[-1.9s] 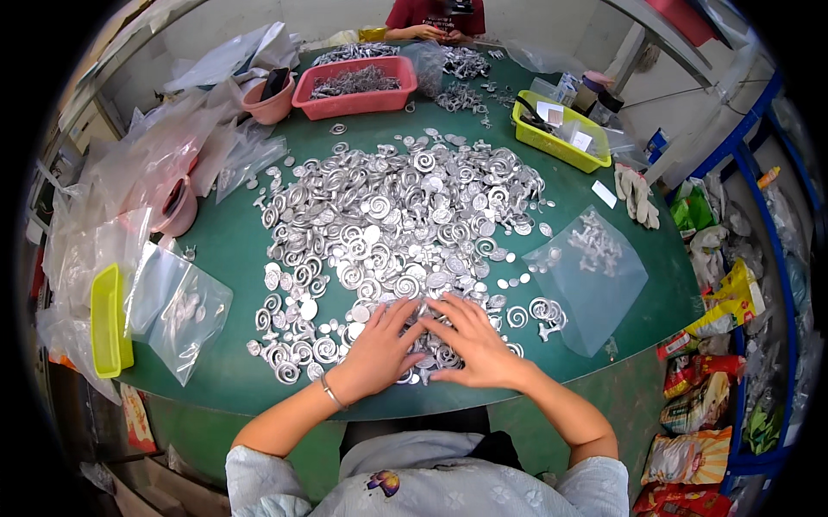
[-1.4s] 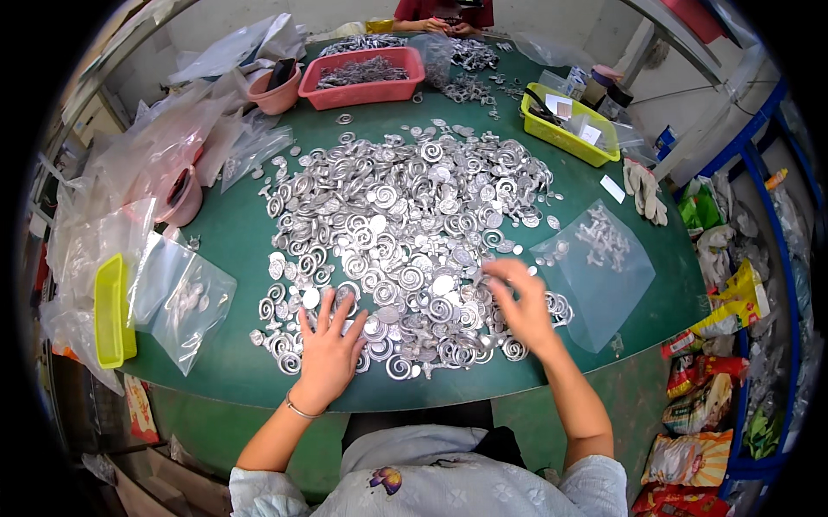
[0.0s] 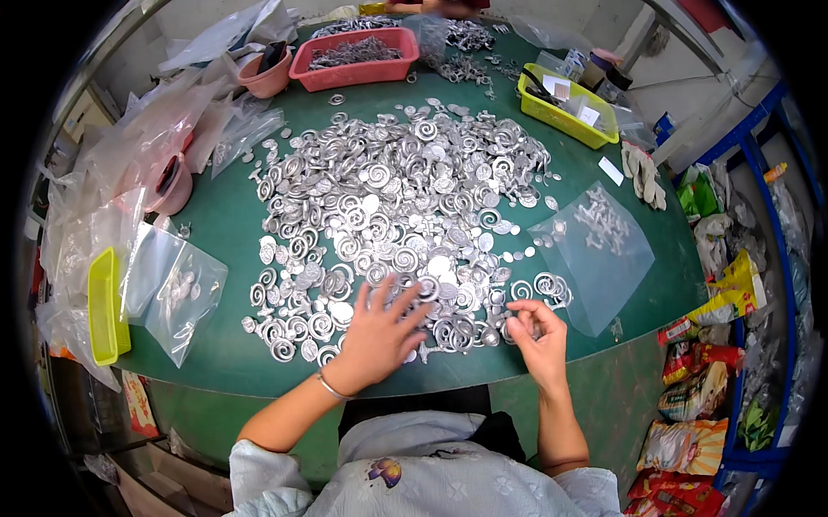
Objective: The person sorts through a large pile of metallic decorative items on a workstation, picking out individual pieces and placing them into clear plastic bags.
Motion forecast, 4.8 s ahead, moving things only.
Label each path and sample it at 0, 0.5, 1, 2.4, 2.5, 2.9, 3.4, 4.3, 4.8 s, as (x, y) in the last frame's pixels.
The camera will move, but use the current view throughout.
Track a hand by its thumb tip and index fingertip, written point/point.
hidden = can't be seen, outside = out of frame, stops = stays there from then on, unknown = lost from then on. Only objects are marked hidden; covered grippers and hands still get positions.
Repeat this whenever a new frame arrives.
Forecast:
handful of small silver metal pieces: (530, 328) (504, 318) (478, 309) (474, 347) (541, 316) hidden hidden hidden hidden
left hand: (415, 336)/(425, 304) (349, 316)/(351, 291) (404, 324)/(400, 313) (436, 352)/(430, 321) (427, 356)/(422, 322) (422, 364)/(422, 335) (427, 363)/(418, 337) (403, 355)/(408, 325) (344, 342)/(353, 329)
right hand: (503, 323)/(506, 308) (511, 295)/(518, 285) (463, 309)/(476, 301) (478, 330)/(473, 326) (544, 291)/(534, 289) (507, 312)/(494, 299) (452, 358)/(449, 327) (497, 313)/(499, 298) (525, 294)/(531, 287)

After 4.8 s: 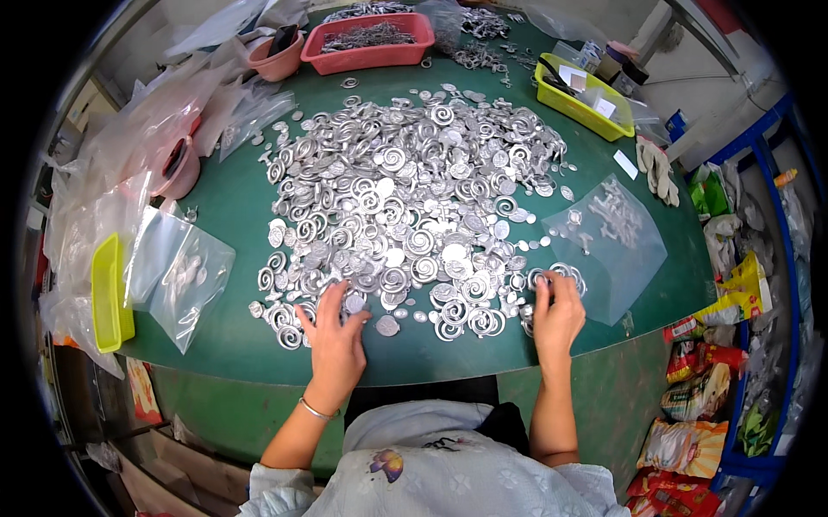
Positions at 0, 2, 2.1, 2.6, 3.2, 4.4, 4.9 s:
handful of small silver metal pieces: hidden (545, 290) (550, 288) (528, 289) hidden hidden (535, 236)
left hand: (354, 328)/(363, 315) (379, 316)/(378, 288) stops
right hand: (538, 283)/(545, 276) (536, 285)/(536, 269) (533, 290)/(533, 272) (516, 293)/(519, 277) (511, 281)/(511, 273) (496, 249)/(497, 244) (521, 231)/(521, 222)

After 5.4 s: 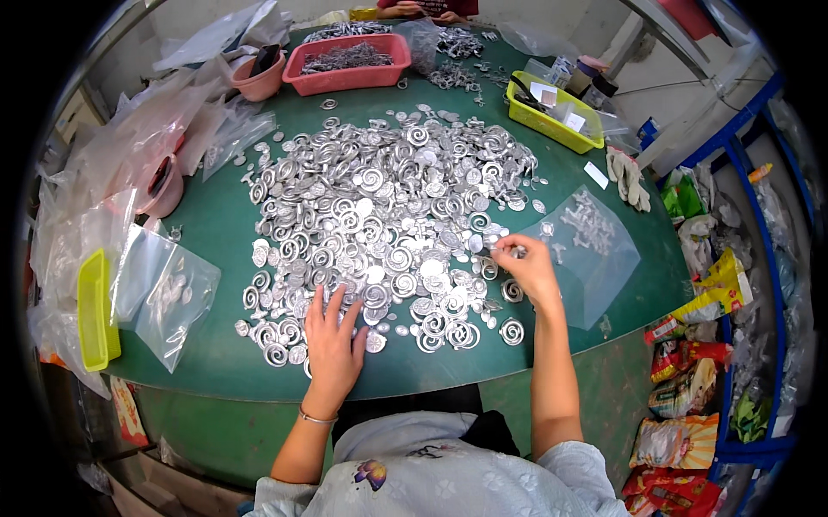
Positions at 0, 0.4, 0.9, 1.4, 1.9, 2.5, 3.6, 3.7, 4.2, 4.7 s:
handful of small silver metal pieces: (515, 251) (569, 280) hidden hidden hidden (359, 304) (435, 338) (427, 326) (373, 279) (407, 332)
left hand: (362, 331)/(361, 304) (359, 334)/(357, 307) (363, 334)/(360, 305) (324, 347)/(314, 320) (299, 344)/(288, 323) (291, 334)/(282, 315) (302, 295)/(289, 273) (285, 301)/(280, 282) (273, 294)/(272, 284) (385, 334)/(386, 308)
right hand: (494, 251)/(499, 252) (558, 277)/(563, 266) (519, 276)/(530, 251) (416, 222)/(415, 202) (394, 262)/(391, 247) (358, 309)/(351, 299) (430, 306)/(421, 309) (405, 304)/(396, 297) (360, 286)/(362, 280) (407, 302)/(392, 302)

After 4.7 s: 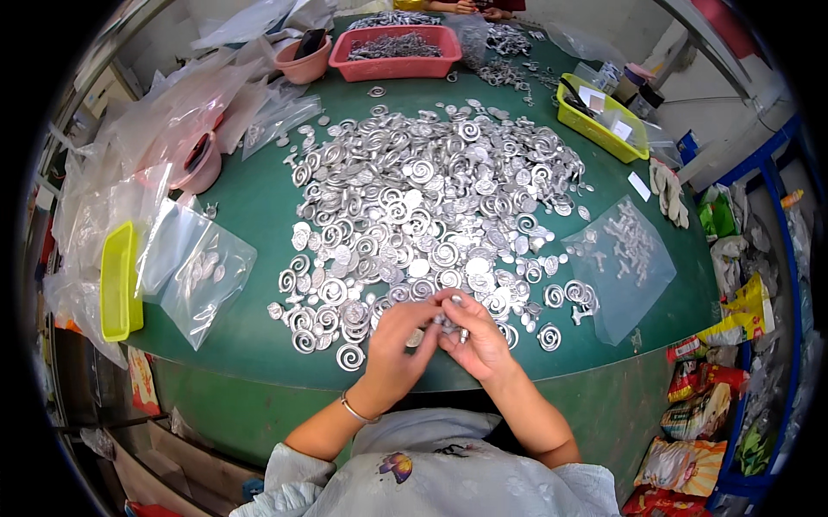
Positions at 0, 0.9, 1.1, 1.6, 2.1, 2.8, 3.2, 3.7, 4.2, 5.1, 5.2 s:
clear plastic bag of small metal pieces: (622, 264) (628, 258) (633, 259) (634, 248) (631, 263) (629, 264) (633, 258) (658, 251) (703, 199) (692, 231) (680, 229)
left hand: (429, 328)/(434, 303) (404, 337)/(406, 315) (408, 335)/(409, 315) (425, 341)/(430, 319) (537, 369)/(556, 352) (464, 336)/(484, 326) (459, 339)/(479, 329) (632, 244)/(628, 211) (708, 137)/(695, 142) (685, 250)/(712, 250) (647, 256)/(662, 250)
right hand: (454, 298)/(439, 296) (631, 261)/(638, 245) (625, 255)/(640, 237) (653, 273)/(654, 285) (606, 329)/(610, 329) (572, 327)/(575, 307) (602, 294)/(613, 284) (671, 284)/(669, 282) (770, 222)/(766, 211) (682, 282)/(679, 274) (679, 286)/(676, 279)

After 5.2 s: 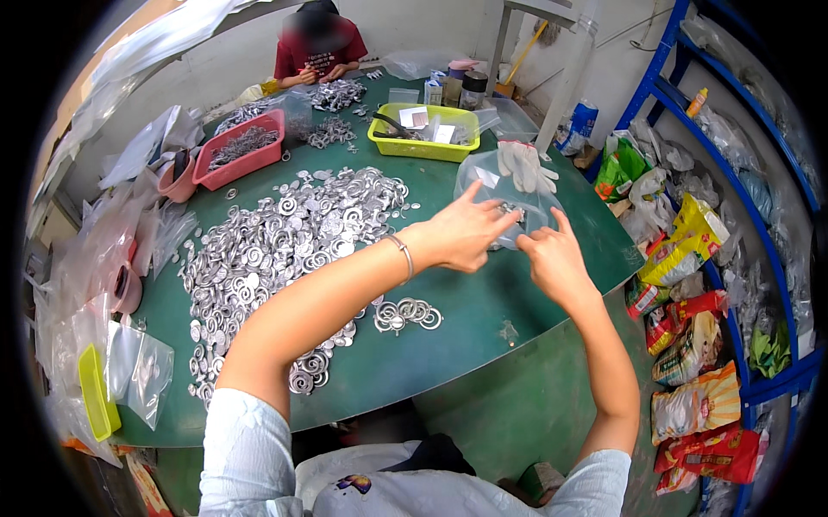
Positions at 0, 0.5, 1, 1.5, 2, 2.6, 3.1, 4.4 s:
clear plastic bag of small metal pieces: (505, 200) (505, 226) stops
left hand: (474, 246)/(495, 232) (478, 275)/(478, 256) (378, 285)/(377, 252) (284, 267)/(271, 240) (303, 239)/(300, 228) (298, 231)/(300, 224) (311, 237)/(318, 228) (285, 328)/(299, 319)
right hand: (535, 257)/(528, 252) (528, 230)/(535, 217) (414, 271)/(401, 244) (335, 250)/(339, 227) (349, 197)/(348, 190) (337, 229)/(332, 223) (355, 193)/(358, 196) (268, 352)/(261, 333)

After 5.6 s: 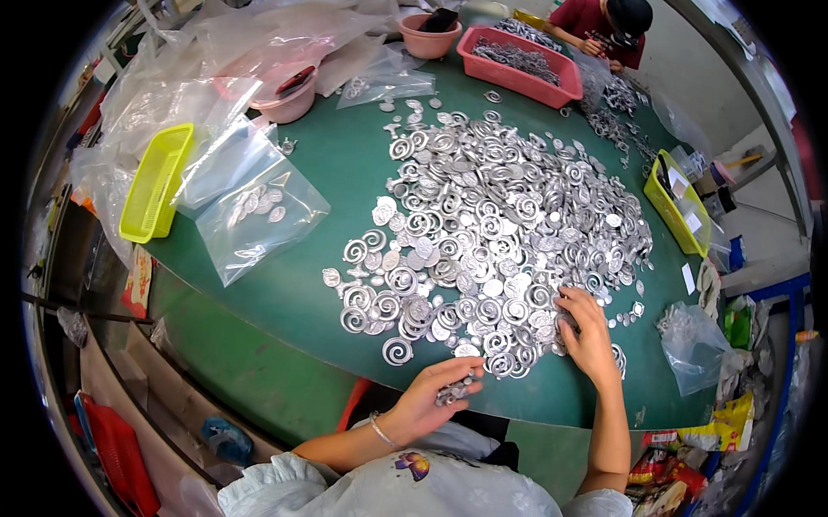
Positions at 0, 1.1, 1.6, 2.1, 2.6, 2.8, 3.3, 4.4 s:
handful of small silver metal pieces: (454, 390) (430, 390) (444, 377) (446, 377) (451, 369) (459, 378) (462, 371) (462, 360)
left hand: (467, 375)/(482, 360) (456, 382)/(465, 374) (467, 374)/(476, 366) (469, 373)/(477, 367) (471, 368)/(480, 342) (472, 349)/(491, 332) (471, 353)/(492, 346) (473, 339)/(485, 325)
right hand: (563, 322)/(562, 305) (592, 345)/(597, 334) (512, 364)/(533, 326) (563, 292)/(573, 272) (570, 302)/(564, 298) (527, 332)/(515, 328) (539, 166)/(547, 154) (532, 244)/(543, 225)

